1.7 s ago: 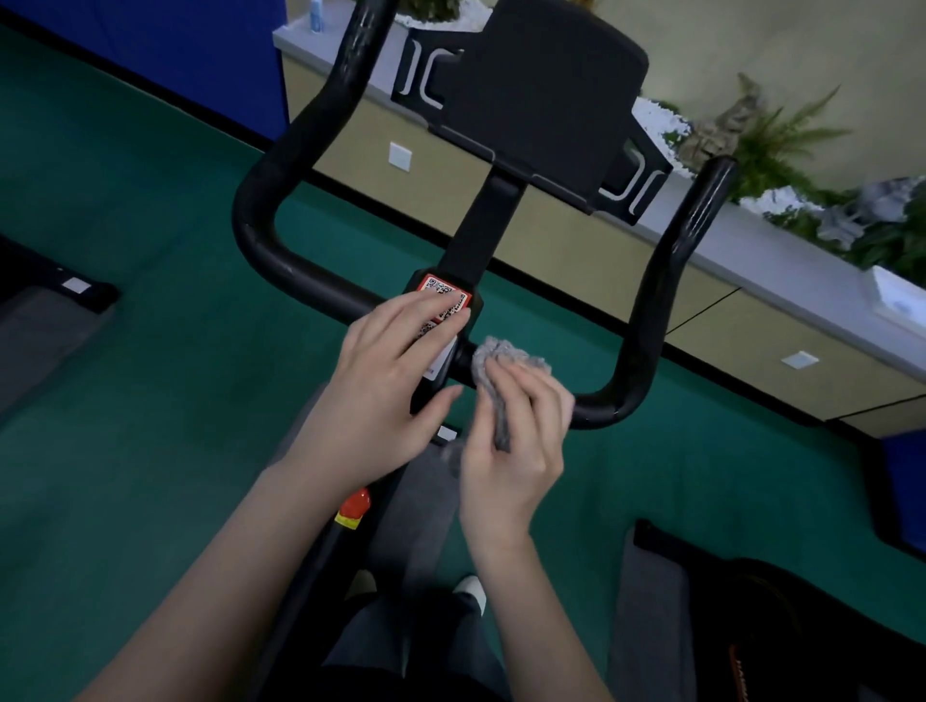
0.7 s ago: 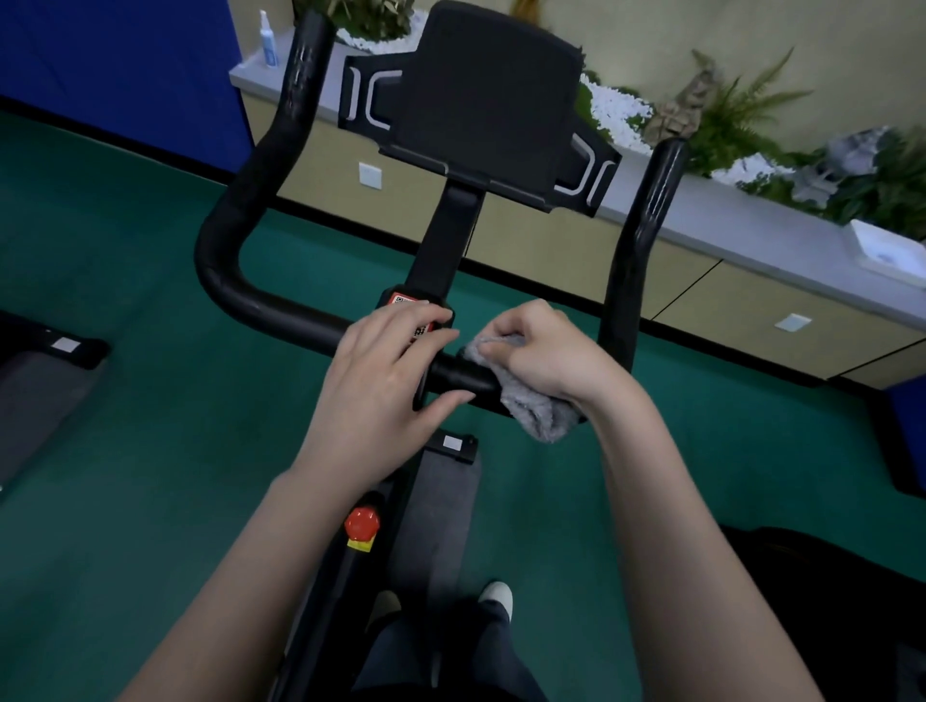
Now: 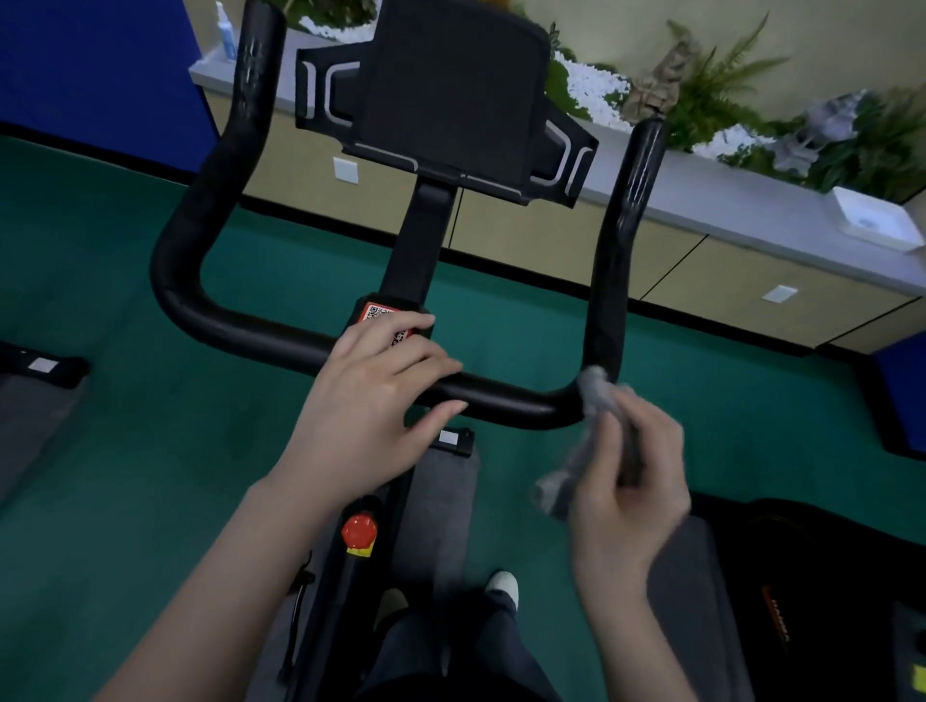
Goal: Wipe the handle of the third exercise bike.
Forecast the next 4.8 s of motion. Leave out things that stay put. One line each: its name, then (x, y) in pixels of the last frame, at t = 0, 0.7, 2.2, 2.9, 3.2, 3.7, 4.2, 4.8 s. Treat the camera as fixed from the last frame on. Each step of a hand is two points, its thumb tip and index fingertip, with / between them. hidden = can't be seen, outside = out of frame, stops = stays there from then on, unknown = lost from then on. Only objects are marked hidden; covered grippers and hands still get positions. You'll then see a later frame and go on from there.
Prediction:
gray cleaning cloth: (587, 434) (416, 471) (579, 434) (572, 415) (595, 395) (618, 412) (607, 373) (624, 377)
left hand: (464, 399)/(454, 367) (448, 392)/(450, 367) (448, 406)/(453, 371) (508, 412)/(475, 372) (562, 425)/(530, 394) (566, 424)/(532, 395) (570, 426)/(531, 399) (583, 392)/(565, 384)
right hand: (609, 414)/(597, 393) (455, 426)/(444, 421) (588, 414)/(596, 393) (566, 390)/(558, 374) (585, 377)/(576, 364) (552, 373)/(539, 377) (560, 349)/(551, 353) (638, 369)/(643, 356)

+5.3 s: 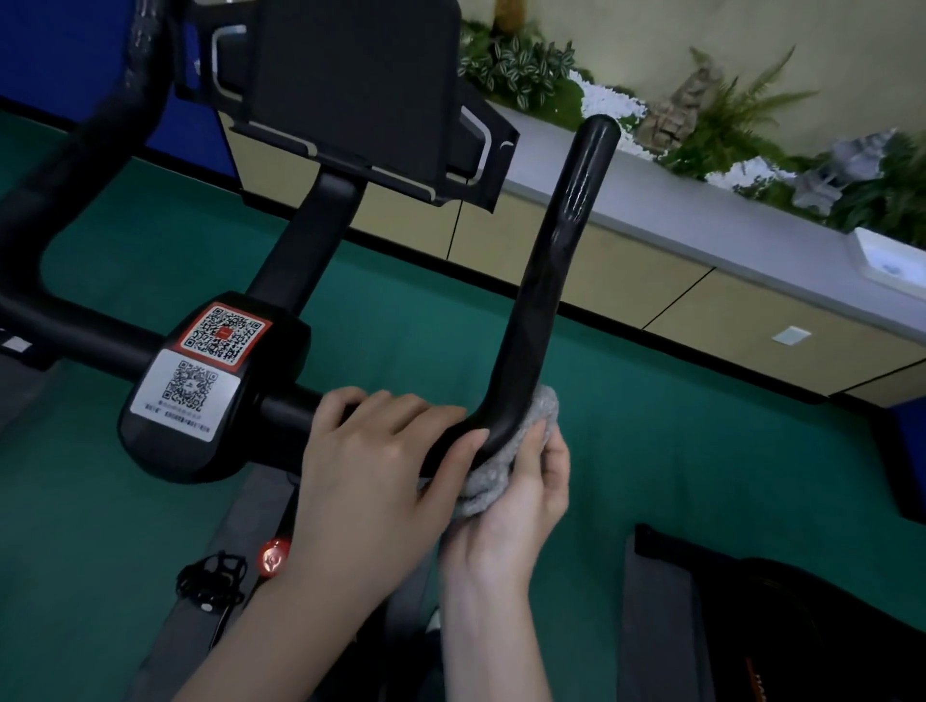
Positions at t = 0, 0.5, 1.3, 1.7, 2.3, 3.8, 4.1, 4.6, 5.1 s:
gray cleaning cloth: (503, 456) (544, 360) (546, 344) (552, 309) (533, 294) (528, 454) (557, 360) (569, 281) (576, 270)
left hand: (475, 428)/(463, 419) (516, 414)/(487, 400) (525, 417)/(488, 412) (523, 414)/(487, 413) (525, 396)/(491, 396) (540, 359)/(509, 339) (544, 341)/(514, 323) (543, 314)/(524, 285) (549, 287)/(525, 262)
right hand: (534, 420)/(525, 407) (531, 342)/(523, 326) (473, 350)/(466, 360) (489, 320)/(493, 329) (523, 279)/(511, 276) (512, 374)/(507, 357) (555, 347)/(557, 334) (553, 278)/(550, 255) (565, 257)/(566, 242)

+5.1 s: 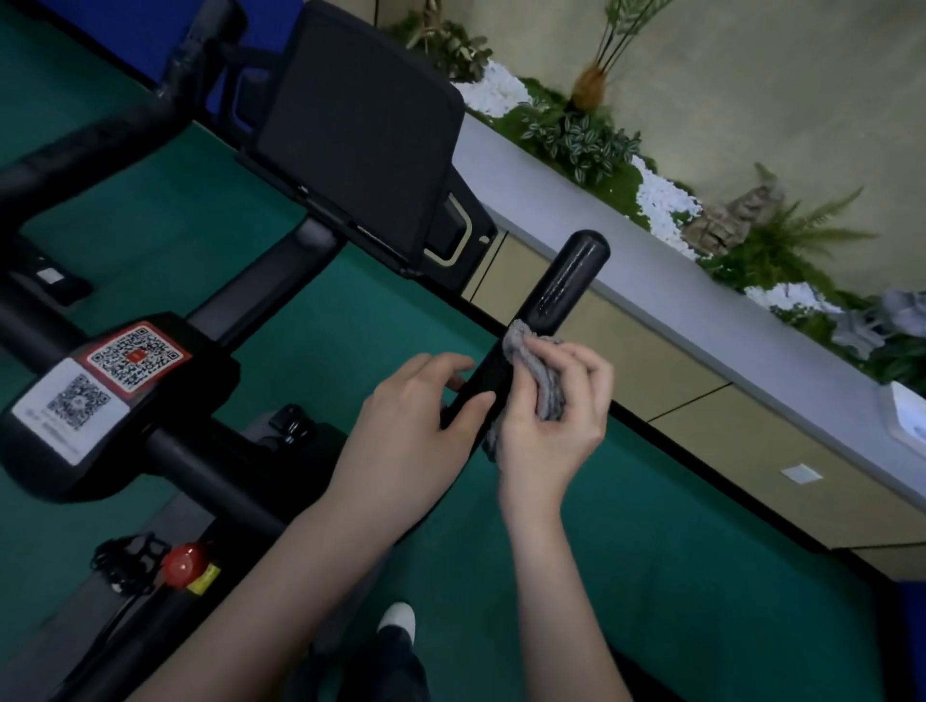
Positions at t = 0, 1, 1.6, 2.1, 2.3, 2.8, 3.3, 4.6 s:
gray cleaning cloth: (532, 376) (567, 338) (514, 401) (518, 408) (531, 388) (547, 262) (487, 319) (520, 279)
left hand: (492, 391)/(481, 355) (505, 376)/(496, 353) (505, 377)/(500, 351) (506, 378)/(500, 355) (506, 378)/(498, 355) (505, 377)/(493, 357) (503, 377)/(485, 361) (540, 342)/(512, 312)
right hand: (526, 360)/(529, 347) (586, 315)/(614, 292) (530, 357)/(514, 338) (533, 362)/(526, 338) (555, 350)/(555, 324) (540, 300)/(522, 279) (495, 326)/(482, 321) (508, 275)/(509, 289)

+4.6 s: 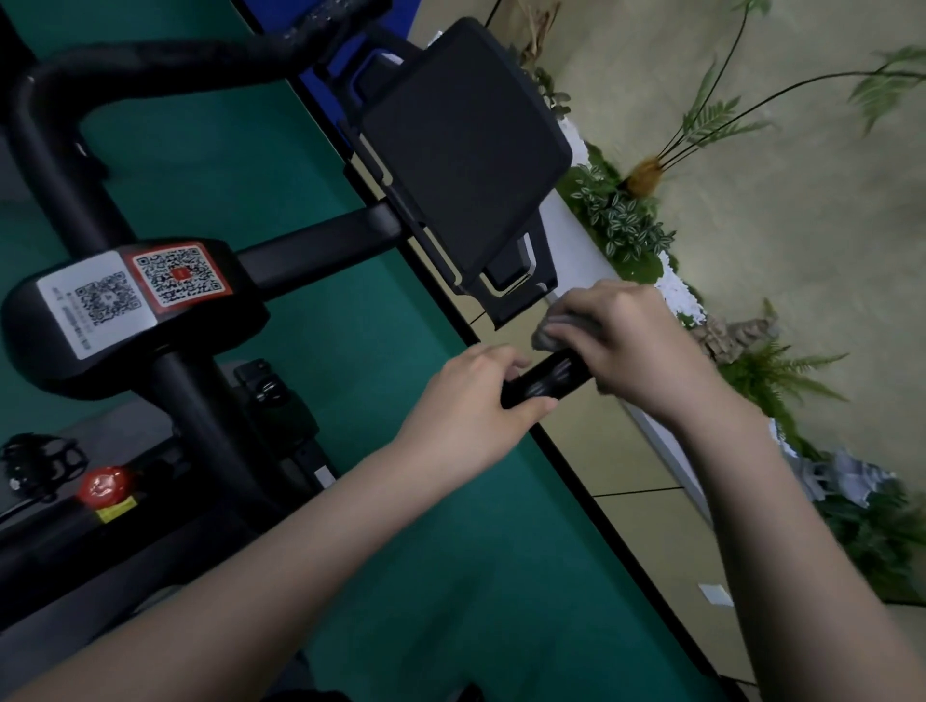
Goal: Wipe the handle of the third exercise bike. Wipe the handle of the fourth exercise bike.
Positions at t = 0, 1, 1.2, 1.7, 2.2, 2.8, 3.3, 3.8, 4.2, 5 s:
gray cleaning cloth: (557, 331) (634, 336) (602, 375) (551, 425) (570, 566) outside outside outside outside (710, 512)
left hand: (557, 396)/(537, 358) (569, 382)/(568, 345) (562, 383)/(565, 345) (536, 402)/(549, 357) (530, 459)/(542, 408) (554, 673)/(573, 612) outside outside (627, 664)/(610, 620) (614, 484)/(586, 452)
right hand: (548, 324)/(543, 336) (652, 287)/(633, 291) (641, 344)/(621, 332) (590, 392)/(570, 391) (597, 553)/(581, 534) outside outside outside outside (709, 496)/(705, 494)

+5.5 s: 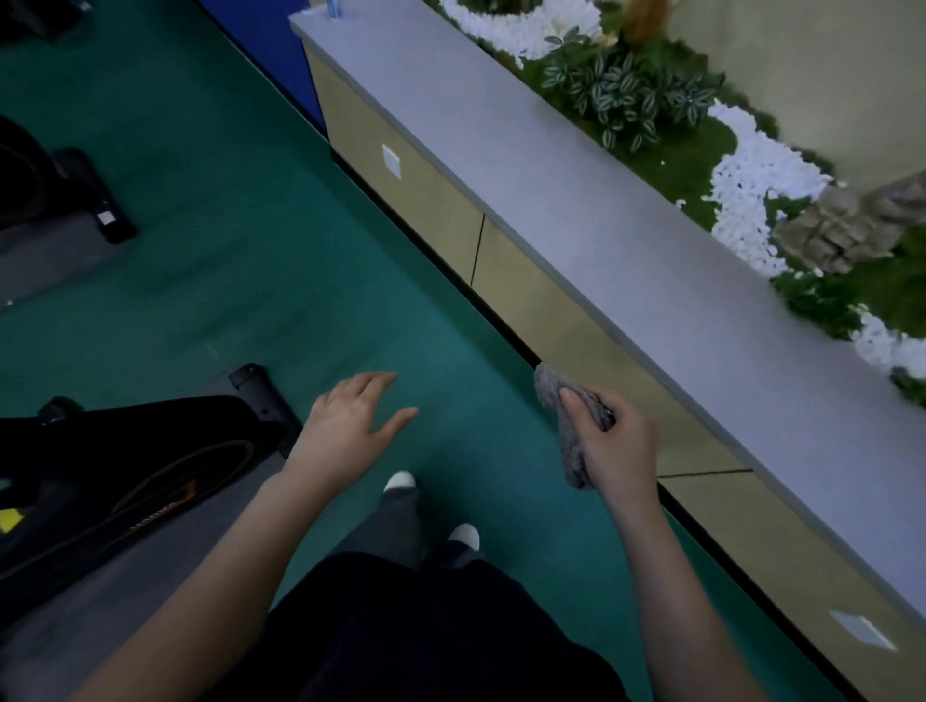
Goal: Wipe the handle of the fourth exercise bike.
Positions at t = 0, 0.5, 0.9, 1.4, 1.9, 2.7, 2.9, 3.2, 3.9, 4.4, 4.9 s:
gray cleaning cloth: (569, 414) (453, 220) (389, 140) (326, 24) outside outside outside outside outside outside outside
left hand: (411, 406)/(392, 369) (345, 245)/(326, 227) (281, 190)/(259, 182) (263, 88)/(236, 91) (163, 55)/(136, 63) outside outside outside outside outside outside
right hand: (564, 391)/(562, 388) (444, 198)/(443, 194) (380, 120)/(380, 119) (316, 9)/(313, 10) outside outside outside outside outside outside outside

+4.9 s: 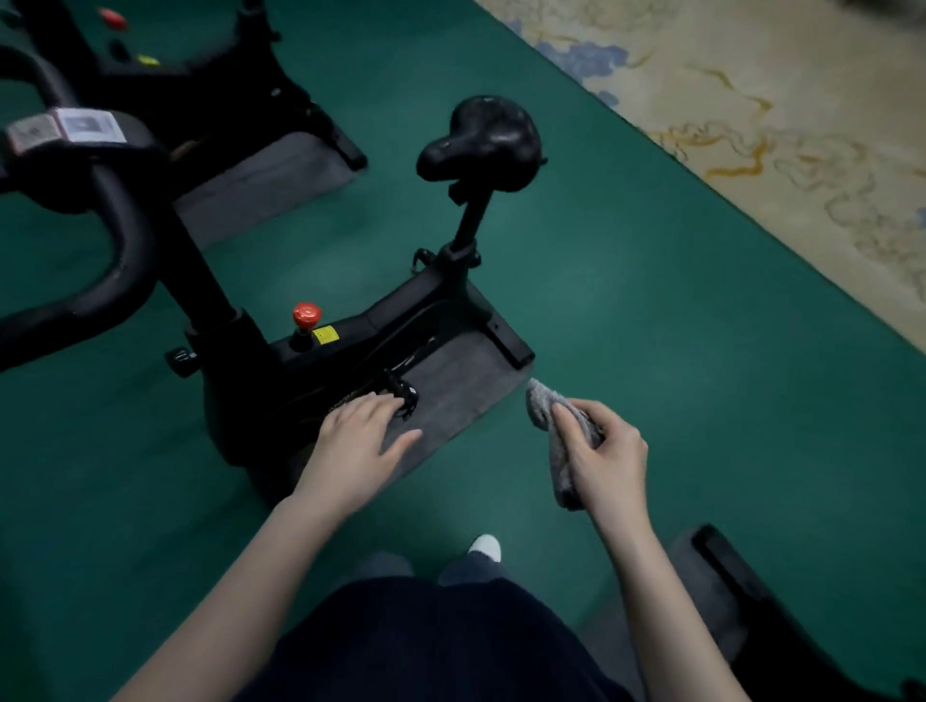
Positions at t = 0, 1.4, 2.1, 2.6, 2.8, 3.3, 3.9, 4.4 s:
gray cleaning cloth: (558, 431) (190, 192) outside outside outside outside outside outside
left hand: (417, 425)/(402, 390) (160, 408)/(120, 414) outside outside outside outside outside outside
right hand: (555, 406)/(551, 407) (171, 169)/(161, 177) outside outside outside outside outside outside

